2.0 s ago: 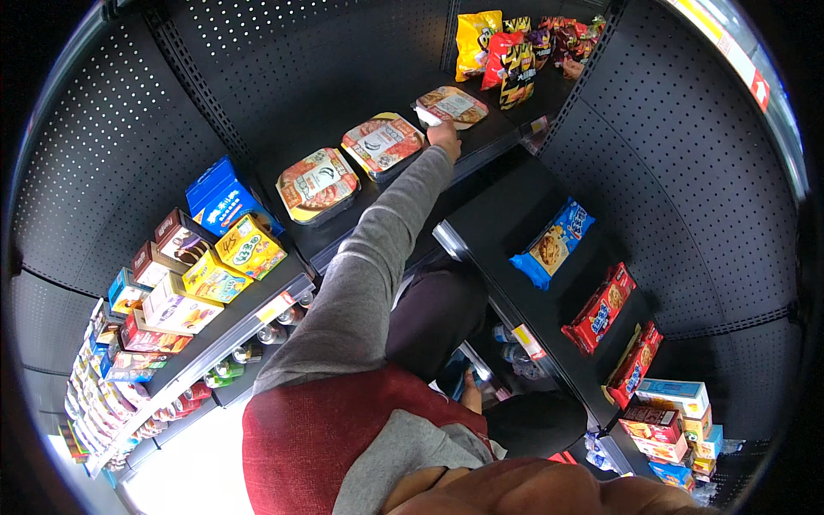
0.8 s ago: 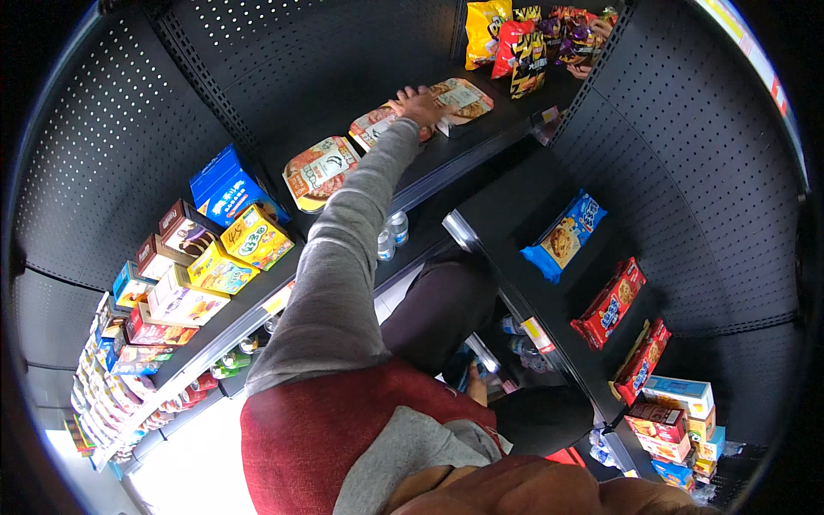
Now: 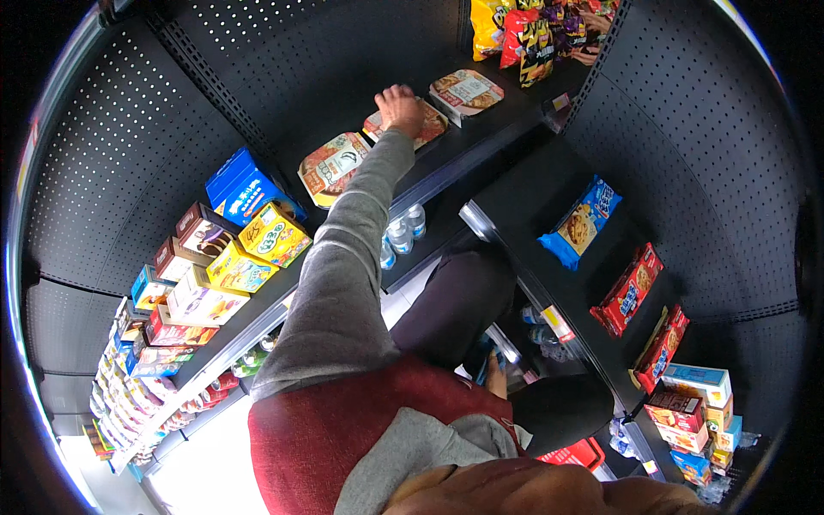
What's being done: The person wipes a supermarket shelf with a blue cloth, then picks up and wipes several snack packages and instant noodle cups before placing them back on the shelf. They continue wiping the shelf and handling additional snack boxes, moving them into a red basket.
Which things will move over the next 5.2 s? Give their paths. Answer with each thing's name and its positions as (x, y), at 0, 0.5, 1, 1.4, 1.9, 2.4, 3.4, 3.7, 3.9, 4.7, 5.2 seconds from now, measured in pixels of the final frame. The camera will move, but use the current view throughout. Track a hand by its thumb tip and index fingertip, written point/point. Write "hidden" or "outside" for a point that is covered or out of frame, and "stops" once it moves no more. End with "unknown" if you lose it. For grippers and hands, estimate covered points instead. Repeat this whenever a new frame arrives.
blue cloth: (482, 366) (483, 371) (479, 370) (481, 369) (484, 366) (480, 368) (511, 361) (534, 459) (500, 458) (486, 487) hidden
red shopping basket: (573, 456) (573, 456) (573, 456) (573, 456) (573, 456) (573, 456) (573, 456) (573, 456) (573, 456) (560, 496) (579, 476)
left hand: (423, 103)/(405, 89) (454, 156)/(435, 117) (425, 157)/(405, 117) (429, 155)/(410, 115) (372, 143)/(350, 123) (361, 147)/(342, 130) (493, 406)/(526, 392) (483, 386)/(508, 370) (462, 386)/(471, 375) (436, 385)/(447, 378) (432, 431)/(439, 415)
right hand: (491, 350)/(486, 349) (496, 353)/(491, 354) (485, 355)/(486, 353) (479, 365)/(491, 345) (491, 350)/(484, 352) (488, 349)/(487, 352) (509, 379)/(506, 367) (528, 451)/(536, 452) (496, 454)/(508, 462) (489, 485)/(493, 482) (483, 485)/(500, 481)

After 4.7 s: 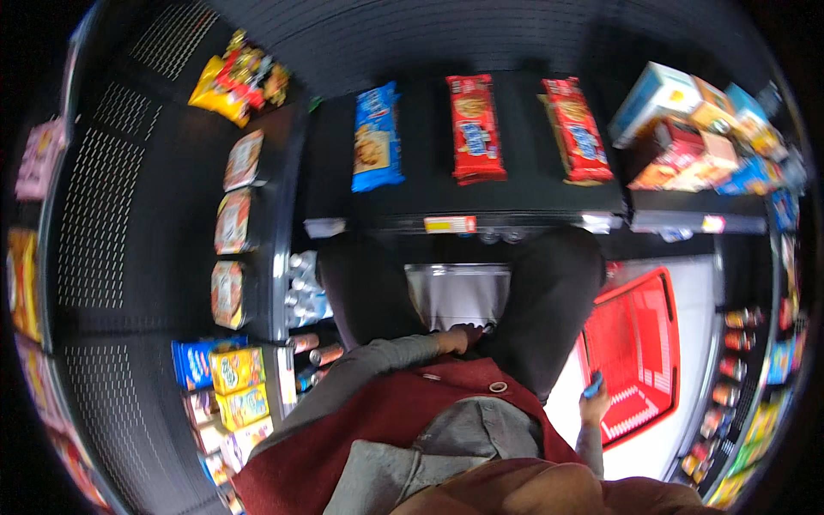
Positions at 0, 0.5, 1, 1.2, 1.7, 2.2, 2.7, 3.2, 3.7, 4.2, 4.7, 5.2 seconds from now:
blue cloth: (594, 385) hidden hidden hidden (601, 352) (604, 371) (607, 363) (595, 361) (510, 375) (431, 362) hidden hidden
red shopping basket: (631, 357) (639, 325) (636, 324) (625, 345) (621, 355) (616, 379) (605, 389) (592, 407) (464, 438) (364, 421) (362, 385) (335, 414)
left hand: (469, 348)/(475, 334) (502, 385)/(499, 367) (506, 397)/(504, 381) (507, 389)/(504, 379) (508, 376)/(508, 363) (497, 398)/(488, 377) (469, 398)/(465, 389) (473, 390)/(470, 385) (433, 428)/(424, 422) (428, 447)/(424, 448) (432, 439)/(430, 434) (395, 448)/(380, 436)
right hand: (593, 382)/(596, 375) (590, 385)/(601, 369) (587, 364)/(598, 347) (587, 362)/(599, 346) (594, 359)/(605, 345) (601, 377)/(608, 358) (602, 371)/(606, 351) (592, 372)/(595, 351) (514, 383)/(507, 372) (434, 362)/(423, 357) (446, 353)/(439, 343) (449, 358)/(440, 346)

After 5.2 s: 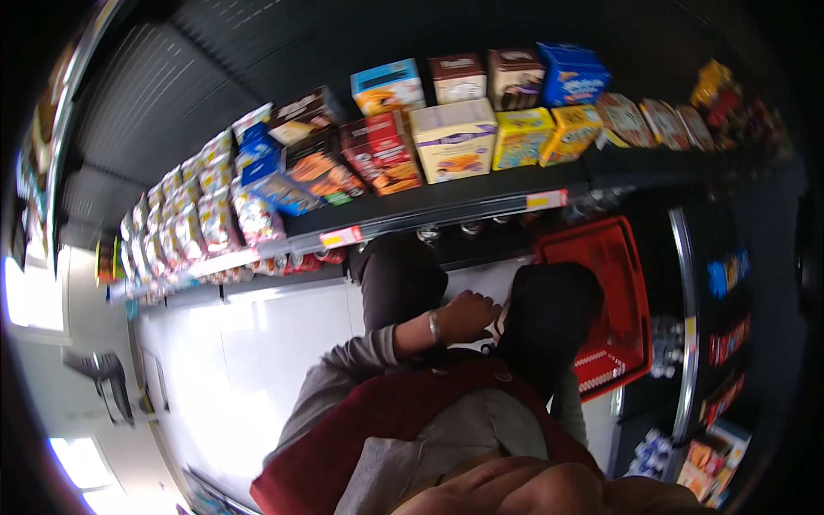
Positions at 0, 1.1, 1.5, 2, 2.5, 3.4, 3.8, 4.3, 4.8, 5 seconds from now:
blue cloth: hidden (615, 135) (584, 132) (653, 183) (581, 210) (572, 213) (578, 233) (530, 273) (601, 253) (642, 270)
orange-yellow snack box: (572, 134) (572, 134) (566, 140) (606, 160) (530, 231) (529, 224) (537, 228) (513, 203) (573, 223) (629, 228)
left hand: (486, 336)/(495, 314) (543, 265)/(547, 252) (530, 268)/(536, 253) (536, 227)/(540, 217) (524, 187)/(554, 213) (508, 179)/(551, 203) (508, 181)/(531, 195) (491, 169)/(511, 177) (529, 217)/(532, 186) (524, 209)/(526, 189)
right hand: (546, 340)/(553, 328) (607, 147)/(618, 121) (595, 147)/(583, 103) (640, 182)/(653, 155) (574, 206)/(577, 176) (556, 221)/(576, 197) (555, 232)/(560, 216) (516, 277)/(536, 245) (578, 245)/(609, 222) (637, 257)/(651, 250)

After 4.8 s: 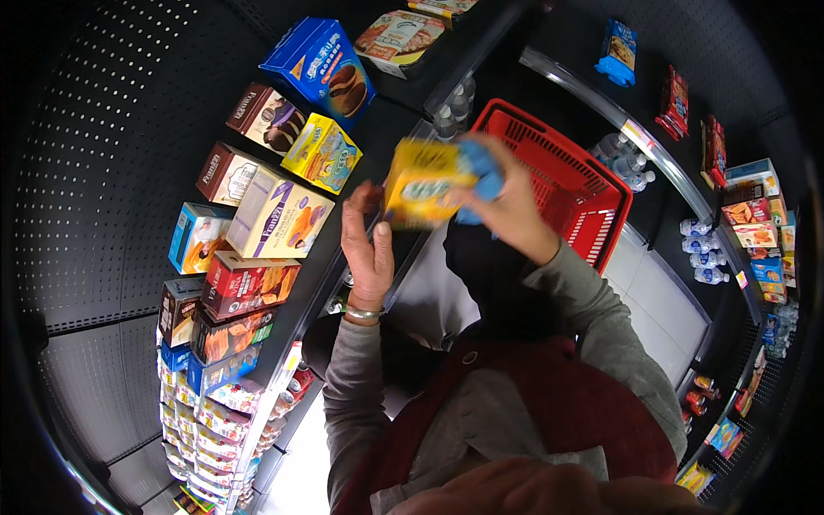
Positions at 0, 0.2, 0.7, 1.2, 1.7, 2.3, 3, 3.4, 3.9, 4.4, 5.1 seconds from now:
blue cloth: (479, 178) (540, 137) (539, 156) (521, 144) (350, 144) (385, 131) (403, 133) (350, 216) (380, 162) (440, 130) (541, 165)
orange-yellow snack box: (426, 184) (491, 119) (506, 159) stops
yellow-and-blue snack box: (323, 153) (323, 153) (323, 153) (323, 153) (320, 154) (346, 147) (373, 190) (373, 189) (394, 200) (406, 192) (512, 173)
left hand: (387, 218)/(368, 186) (382, 209)/(370, 189) (403, 213)/(397, 194) (413, 213)/(406, 199) (398, 200)/(395, 195) (393, 198)/(389, 193) (335, 190)/(378, 162) (325, 200)/(370, 173) (347, 200)/(391, 174) (353, 194)/(399, 179) (369, 205)/(393, 201)
right hand: (451, 195)/(460, 144) (524, 132)/(532, 112) (528, 159)/(540, 145) (524, 129)/(521, 128) (342, 145)/(313, 104) (363, 128)/(355, 99) (388, 112)/(386, 94) (372, 237)/(338, 209) (388, 180)/(379, 142) (425, 149)/(415, 120) (530, 170)/(537, 160)

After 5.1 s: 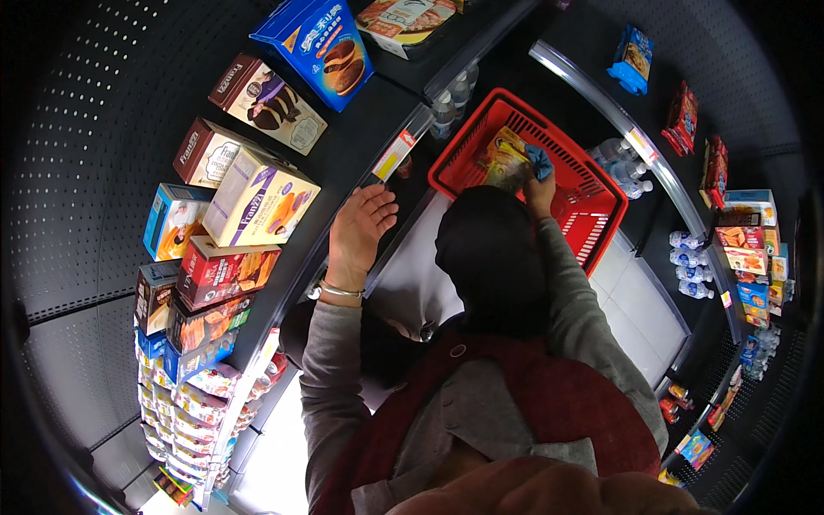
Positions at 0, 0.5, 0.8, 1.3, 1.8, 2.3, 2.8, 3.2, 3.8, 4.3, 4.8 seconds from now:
blue cloth: (538, 161) (528, 158) (475, 90) (274, 197) (283, 198) (327, 188) (550, 178) (512, 171) (478, 171) (424, 172) (431, 186)
cream-and-purple Franzzi box: (260, 200) (260, 200) (260, 200) (264, 195) (274, 194) (308, 151) (542, 146) (493, 168) stops
left hand: (356, 190)/(382, 187) (357, 195)/(383, 185) (369, 186)/(383, 181) (372, 178)/(390, 176) (382, 178)/(400, 176) (382, 184)/(397, 179) (367, 195)/(387, 189) (366, 195)/(385, 190) (365, 189)/(376, 179) (289, 205)/(294, 196) outside
right hand: (526, 165)/(534, 155) (520, 155)/(521, 155) (488, 90)/(478, 78) (278, 200)/(268, 184) (292, 193)/(260, 175) (340, 172)/(295, 133) (547, 174)/(566, 145) (513, 175)/(524, 156) (524, 168)/(520, 153) (417, 157)/(398, 144) (422, 174)/(406, 158)

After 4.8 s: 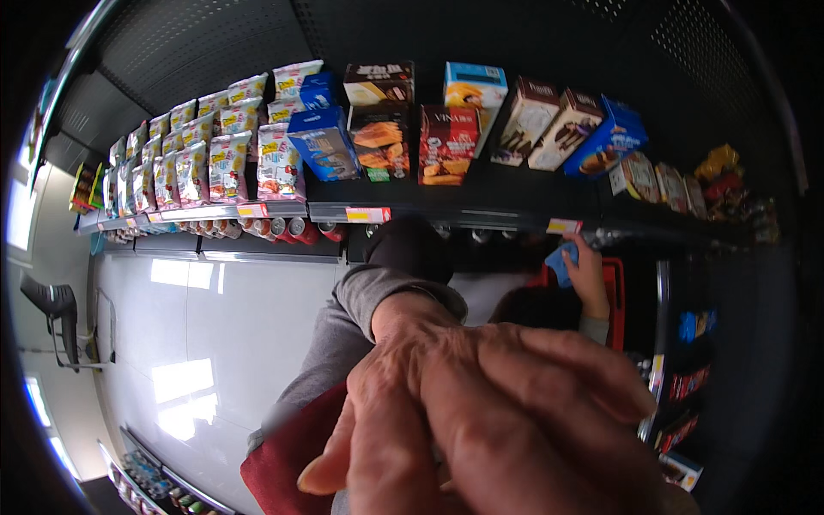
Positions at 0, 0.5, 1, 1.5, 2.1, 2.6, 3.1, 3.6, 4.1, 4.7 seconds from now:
blue cloth: (561, 263) (560, 264) (558, 262) (559, 265) (560, 263) (559, 261) (543, 247) (525, 291) (539, 284) (536, 258)
red VINA biscuit box: (448, 144) (448, 144) (448, 144) (448, 144) (458, 152) (467, 158) (525, 221) (524, 215) (531, 202) (538, 215)
left hand: (416, 429)/(576, 406) (448, 471)/(583, 462) outside (525, 507)/outside (482, 170)/(492, 128) (471, 172)/(477, 132) (547, 237)/(554, 179) (510, 216)/(519, 181) (528, 170)/(544, 185) (532, 182)/(549, 208)
right hand: (566, 252)/(568, 236) (564, 251)/(566, 235) (559, 255)/(562, 237) (560, 256)/(565, 238) (561, 255)/(566, 237) (564, 251)/(566, 238) (516, 250)/(551, 214) (542, 253)/(523, 228) (552, 264)/(553, 254) (503, 281)/(515, 262)

